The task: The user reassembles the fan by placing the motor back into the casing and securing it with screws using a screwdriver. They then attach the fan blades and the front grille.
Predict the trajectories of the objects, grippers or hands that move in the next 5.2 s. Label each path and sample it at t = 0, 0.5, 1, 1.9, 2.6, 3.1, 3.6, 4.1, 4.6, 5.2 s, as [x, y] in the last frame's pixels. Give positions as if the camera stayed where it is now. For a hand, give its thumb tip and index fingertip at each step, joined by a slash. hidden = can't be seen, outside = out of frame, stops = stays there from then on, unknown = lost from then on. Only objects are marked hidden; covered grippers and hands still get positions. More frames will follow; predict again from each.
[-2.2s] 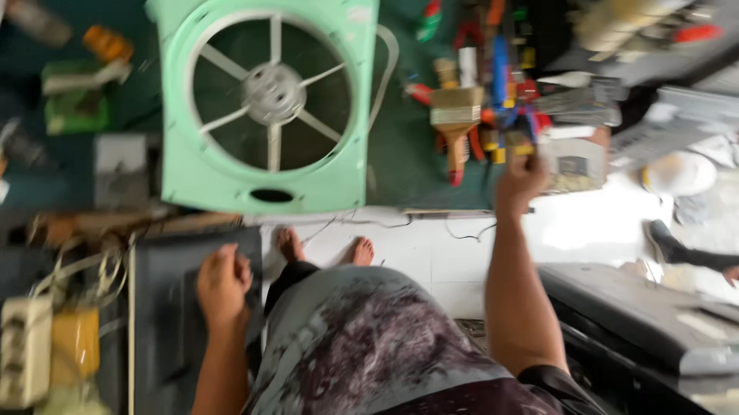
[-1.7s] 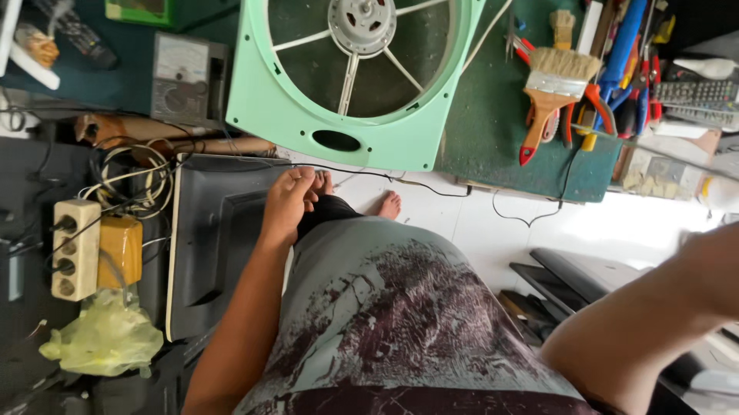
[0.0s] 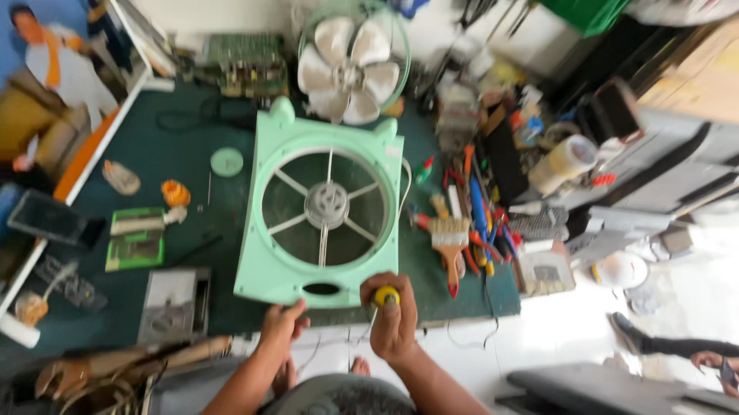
yellow and black handled screwdriver: [386, 300] [394, 294] [401, 290] [387, 261] [343, 263] [341, 258] [338, 252] [365, 258] [393, 261] [417, 281]

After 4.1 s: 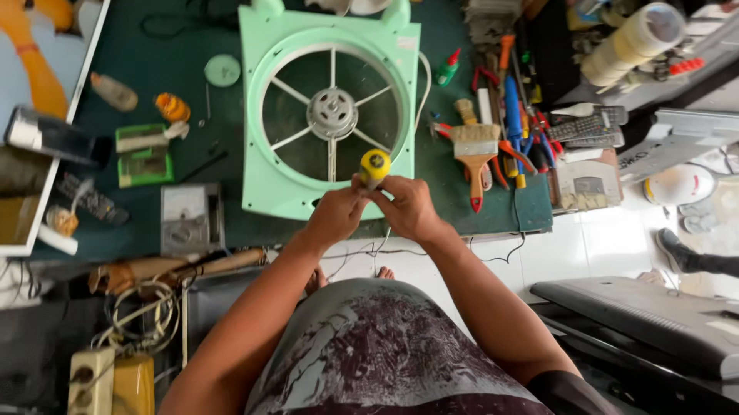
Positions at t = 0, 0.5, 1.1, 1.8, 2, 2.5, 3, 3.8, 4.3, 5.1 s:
yellow and black handled screwdriver: [373, 171] [405, 173] [434, 198] [406, 175] [415, 187] [396, 172] stops
left hand: [369, 201]/[368, 208] [365, 205]/[376, 189] [345, 225]/[349, 193] [386, 198]/[385, 193] [390, 201]/[390, 193] [390, 210]/[369, 203] [382, 210]/[376, 199] [355, 224]/[357, 190] stops
right hand: [370, 199]/[373, 198] [377, 195]/[378, 189] [396, 206]/[398, 199] [371, 222]/[402, 153] [447, 185]/[394, 161] [379, 211]/[379, 183] [373, 211]/[387, 197] [368, 195]/[369, 177] [374, 195]/[374, 184] [373, 199]/[379, 187]

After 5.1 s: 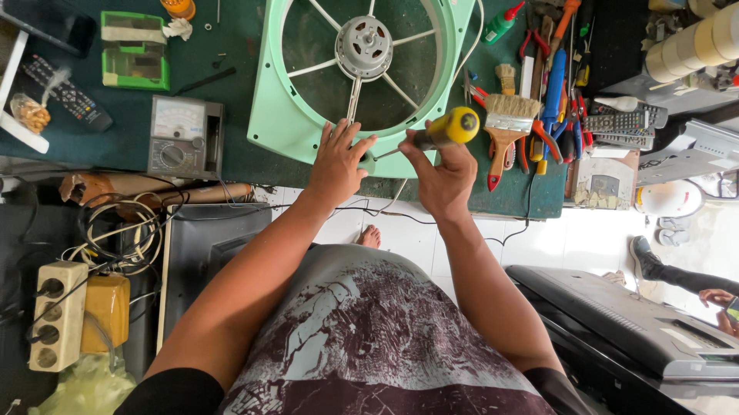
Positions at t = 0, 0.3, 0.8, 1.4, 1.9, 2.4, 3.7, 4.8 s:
yellow and black handled screwdriver: [439, 134] [428, 125] [429, 130] [434, 123] [438, 132] [442, 134] [440, 127] [362, 170]
left hand: [368, 179]/[378, 141] [369, 178]/[378, 140] [368, 179]/[379, 141] [367, 179]/[378, 141] [368, 177]/[377, 140] [367, 179]/[377, 141] [374, 178]/[372, 139] [372, 165]/[377, 155]
right hand: [405, 155]/[414, 143] [403, 150]/[413, 140] [403, 153]/[407, 141] [408, 147]/[404, 138] [402, 153]/[408, 144] [404, 153]/[413, 142] [410, 151]/[410, 140] [377, 171]/[375, 160]

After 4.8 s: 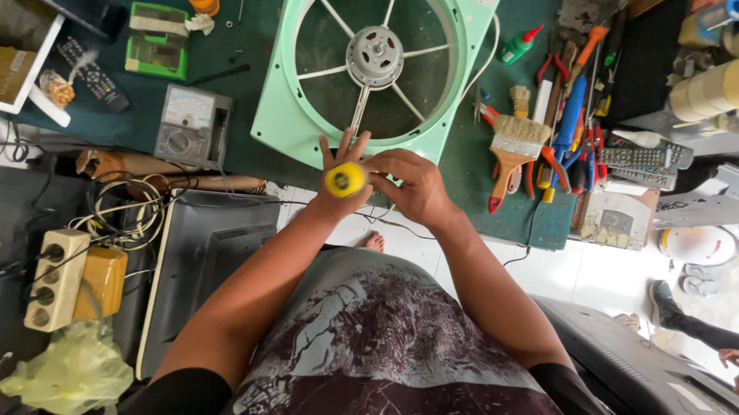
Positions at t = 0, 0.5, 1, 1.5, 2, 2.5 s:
yellow and black handled screwdriver: [349, 179] [502, 141] [426, 121] [441, 165] [450, 182] [377, 142]
left hand: [372, 174]/[378, 165] [254, 88]/[296, 89] [294, 135]/[318, 146] [248, 36]/[253, 36] outside [263, 137]/[258, 120]
right hand: [364, 182]/[363, 171] [414, 158]/[425, 151] [340, 134]/[353, 129] [363, 161]/[374, 156] [385, 182]/[398, 175] [320, 146]/[328, 139]

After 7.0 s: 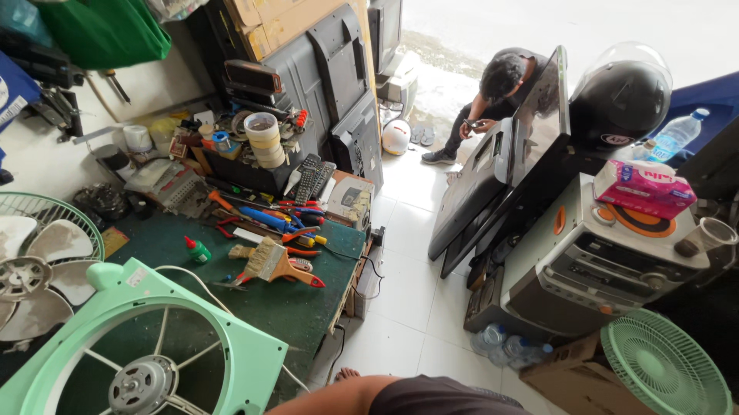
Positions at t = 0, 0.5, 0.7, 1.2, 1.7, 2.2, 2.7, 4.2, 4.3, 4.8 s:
yellow and black handled screwdriver: hidden hidden hidden outside outside outside outside [188, 397] [193, 391] [177, 410]

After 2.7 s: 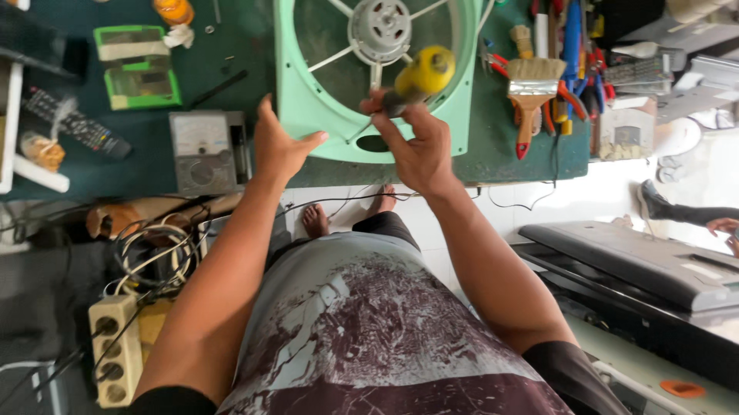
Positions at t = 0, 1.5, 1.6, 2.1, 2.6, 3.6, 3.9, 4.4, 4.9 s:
yellow and black handled screwdriver: [410, 88] [443, 106] [446, 107] [433, 105] [428, 88] [427, 103] [428, 105] [415, 88] [409, 101]
left hand: [327, 137]/[269, 95] [332, 141]/[279, 107] stops
right hand: [369, 126]/[371, 111] [388, 132]/[400, 116] [387, 134]/[398, 125] [382, 132]/[389, 121] [382, 132]/[388, 110] [384, 130]/[388, 115] [383, 131]/[387, 115] [371, 135]/[379, 110] [373, 132]/[379, 119]

